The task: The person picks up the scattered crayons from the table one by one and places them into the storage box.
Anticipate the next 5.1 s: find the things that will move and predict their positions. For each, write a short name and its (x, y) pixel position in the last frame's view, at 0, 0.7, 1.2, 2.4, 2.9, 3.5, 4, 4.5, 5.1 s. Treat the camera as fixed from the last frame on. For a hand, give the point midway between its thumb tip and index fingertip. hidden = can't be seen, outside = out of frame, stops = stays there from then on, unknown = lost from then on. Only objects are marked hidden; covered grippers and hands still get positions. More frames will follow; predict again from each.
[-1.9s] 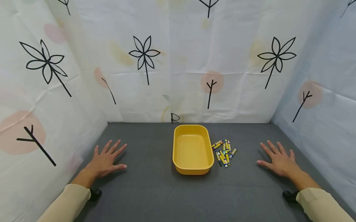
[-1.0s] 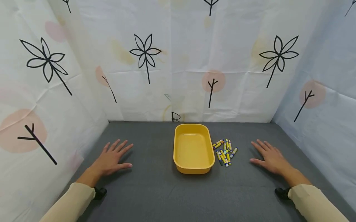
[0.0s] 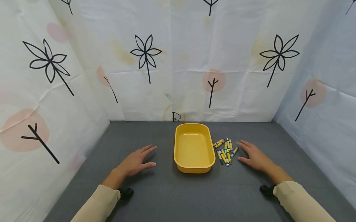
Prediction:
gray crayon: (235, 151) (234, 155) (236, 158) (231, 135) (220, 127) (207, 122) (195, 124) (189, 129) (189, 135)
left hand: (154, 157) (165, 149) (170, 148) (173, 148) (174, 151) (175, 151) (176, 152) stops
right hand: (238, 152) (234, 155) (238, 159) (233, 139) (221, 130) (207, 124) (197, 126) (192, 132) (191, 136)

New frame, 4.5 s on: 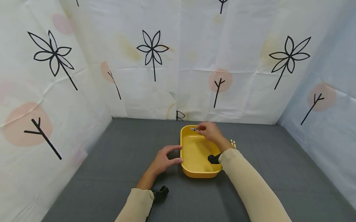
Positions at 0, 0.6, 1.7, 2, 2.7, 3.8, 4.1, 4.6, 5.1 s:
gray crayon: (195, 129) (194, 135) stops
yellow crayon: (223, 143) (223, 143) (223, 143) (223, 143) (224, 143) (228, 136) (224, 133) (212, 127) (200, 130)
right hand: (196, 132) (196, 136) (219, 128) (221, 135) (222, 145) (229, 138) (225, 135) (213, 130) (201, 131)

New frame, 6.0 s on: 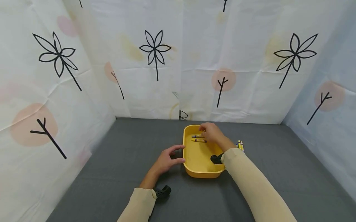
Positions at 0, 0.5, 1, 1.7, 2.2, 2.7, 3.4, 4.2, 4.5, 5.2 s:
orange crayon: (228, 148) (228, 148) (228, 148) (228, 148) (229, 148) (230, 148) (231, 146) (225, 135) (219, 131) (205, 129)
right hand: (200, 133) (209, 126) (222, 130) (225, 143) (226, 147) (226, 147) (229, 147) (223, 136) (218, 132) (203, 130)

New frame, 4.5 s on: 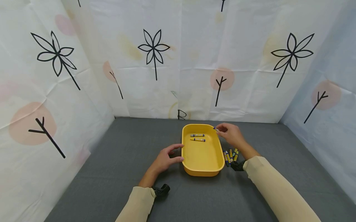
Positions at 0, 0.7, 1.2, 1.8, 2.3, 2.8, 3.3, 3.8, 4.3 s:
orange crayon: (217, 130) (203, 128) (198, 131) (197, 144) stops
right hand: (217, 131) (202, 129) (196, 134) (195, 136) (202, 130) (218, 132) (226, 145) (225, 153) (223, 154)

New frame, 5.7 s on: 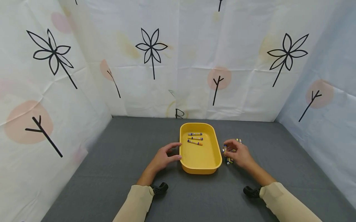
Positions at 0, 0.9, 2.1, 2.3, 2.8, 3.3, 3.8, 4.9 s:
blue crayon: (225, 151) (215, 132) (196, 133) (195, 133) (196, 140) stops
right hand: (224, 150) (213, 132) (194, 134) (193, 135) (195, 130) (208, 120) (220, 129) (222, 152)

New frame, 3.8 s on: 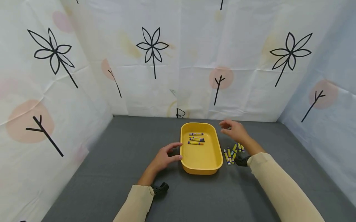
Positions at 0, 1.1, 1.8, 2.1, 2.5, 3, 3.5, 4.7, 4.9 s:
white crayon: (227, 157) (227, 157) (227, 158) (228, 158) (229, 156) (228, 156) (229, 150) (211, 126) (208, 126)
right hand: (221, 129) (223, 153) (224, 154) (224, 154) (225, 155) (226, 155) (228, 149) (210, 126) (205, 127)

